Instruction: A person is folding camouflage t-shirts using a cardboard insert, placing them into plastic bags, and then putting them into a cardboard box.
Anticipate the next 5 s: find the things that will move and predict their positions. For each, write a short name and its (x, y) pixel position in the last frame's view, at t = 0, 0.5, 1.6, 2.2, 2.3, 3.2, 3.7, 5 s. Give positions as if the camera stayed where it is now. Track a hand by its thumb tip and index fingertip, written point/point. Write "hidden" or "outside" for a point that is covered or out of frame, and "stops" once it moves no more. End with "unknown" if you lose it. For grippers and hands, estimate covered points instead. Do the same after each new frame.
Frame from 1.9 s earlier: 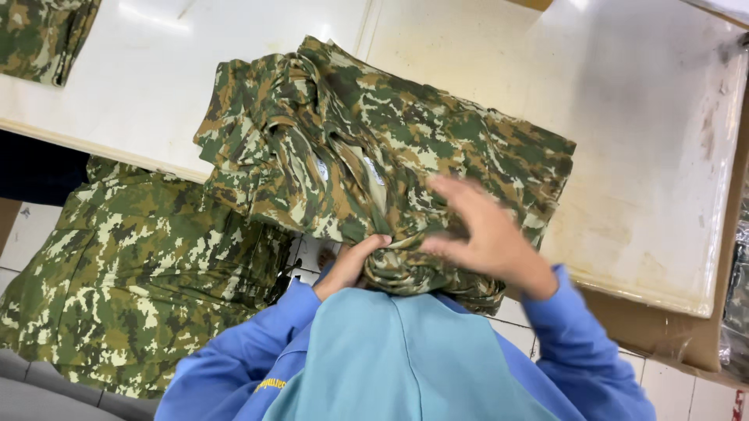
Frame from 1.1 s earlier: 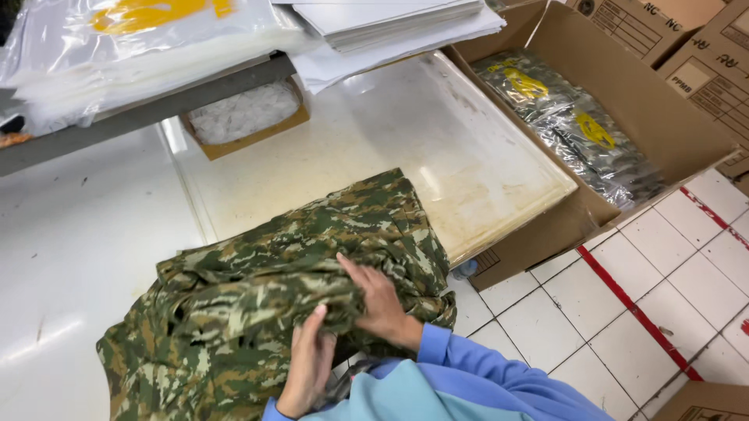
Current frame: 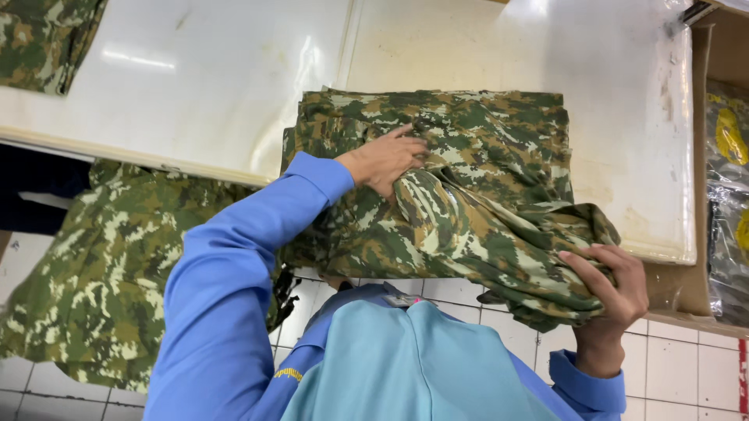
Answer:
stack of camouflage t-shirts: (445, 199) (557, 342) hidden (60, 322) stops
single camouflage t-shirt: hidden hidden hidden (115, 175) (68, 139) (391, 256) (653, 300) (410, 142)
left hand: (396, 209)/(426, 172) (443, 410)/(449, 374) unknown
right hand: (570, 268)/(568, 260) (678, 378)/(654, 338) unknown

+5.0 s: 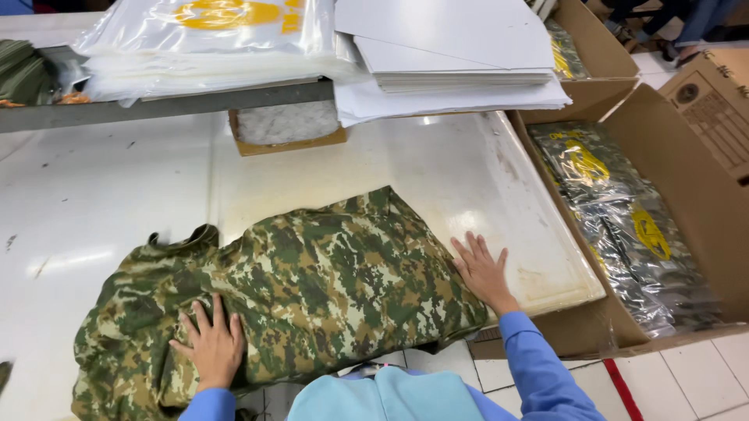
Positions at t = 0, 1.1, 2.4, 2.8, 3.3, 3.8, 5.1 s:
single camouflage t-shirt: (287, 292) (369, 278) (358, 253) (366, 251) (362, 259) (364, 246) (348, 247)
left hand: (236, 320)/(217, 302) (278, 246)/(264, 230) (240, 341)/(216, 330) outside (217, 361)/(187, 349) (214, 352)/(197, 329) (214, 269)/(190, 253)
right hand: (457, 266)/(453, 245) (463, 219)/(470, 200) (511, 279)/(517, 264) (522, 270)/(523, 253) (525, 304)/(521, 289) (562, 324)/(546, 300) (429, 168)/(420, 164)

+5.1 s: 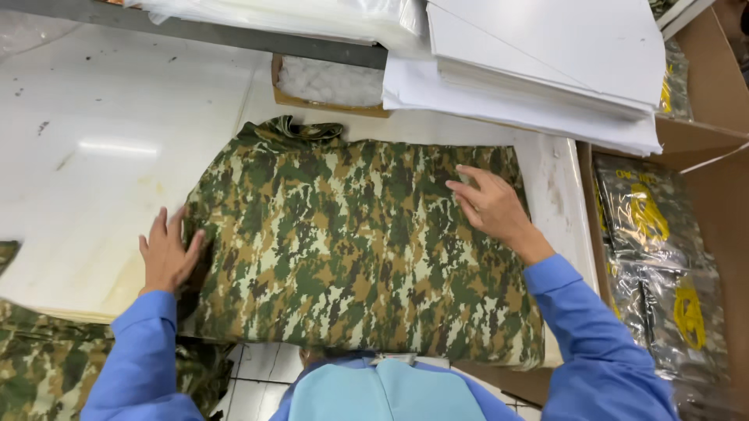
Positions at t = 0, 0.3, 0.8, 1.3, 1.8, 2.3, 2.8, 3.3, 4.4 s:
white cardboard insert: (550, 41) (550, 41) (536, 15) outside (334, 86) (377, 234) (337, 274) (403, 213) (281, 250)
left hand: (205, 239)/(185, 215) (173, 251)/(160, 229) (148, 248)/(138, 236) unknown
right hand: (460, 201)/(451, 193) (444, 10)/outside (449, 23)/(463, 37) (489, 36)/(485, 48) (388, 174)/(390, 167) (426, 281)/(446, 254) (450, 317)/(488, 292) (465, 243)/(472, 223) (366, 240)/(383, 218)

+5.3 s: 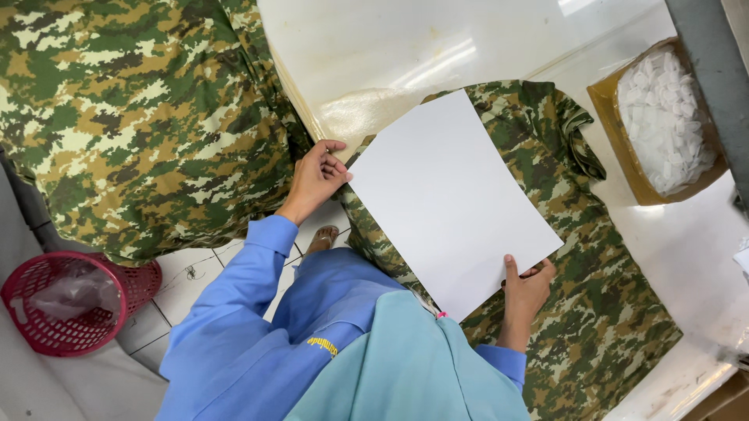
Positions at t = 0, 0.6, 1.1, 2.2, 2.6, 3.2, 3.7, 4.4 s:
single camouflage t-shirt: (550, 263) (532, 278) (529, 266) (516, 273) (506, 260) (520, 254) (489, 255) (488, 267)
white cardboard insert: (451, 201) (454, 199) (465, 159) stops
left hand: (349, 185)/(344, 155) (333, 258)/(322, 254) (439, 152)/(449, 155) (473, 255)/(494, 260) (479, 254)/(481, 250) (474, 262)/(498, 266) (551, 141)/(584, 134) (468, 271)/(484, 264)
right hand: (513, 264)/(540, 269) (481, 277)/(486, 246) (492, 266)/(488, 248) (458, 340)/(476, 331) outside outside (661, 351)/(669, 322) (603, 419)/(605, 400)

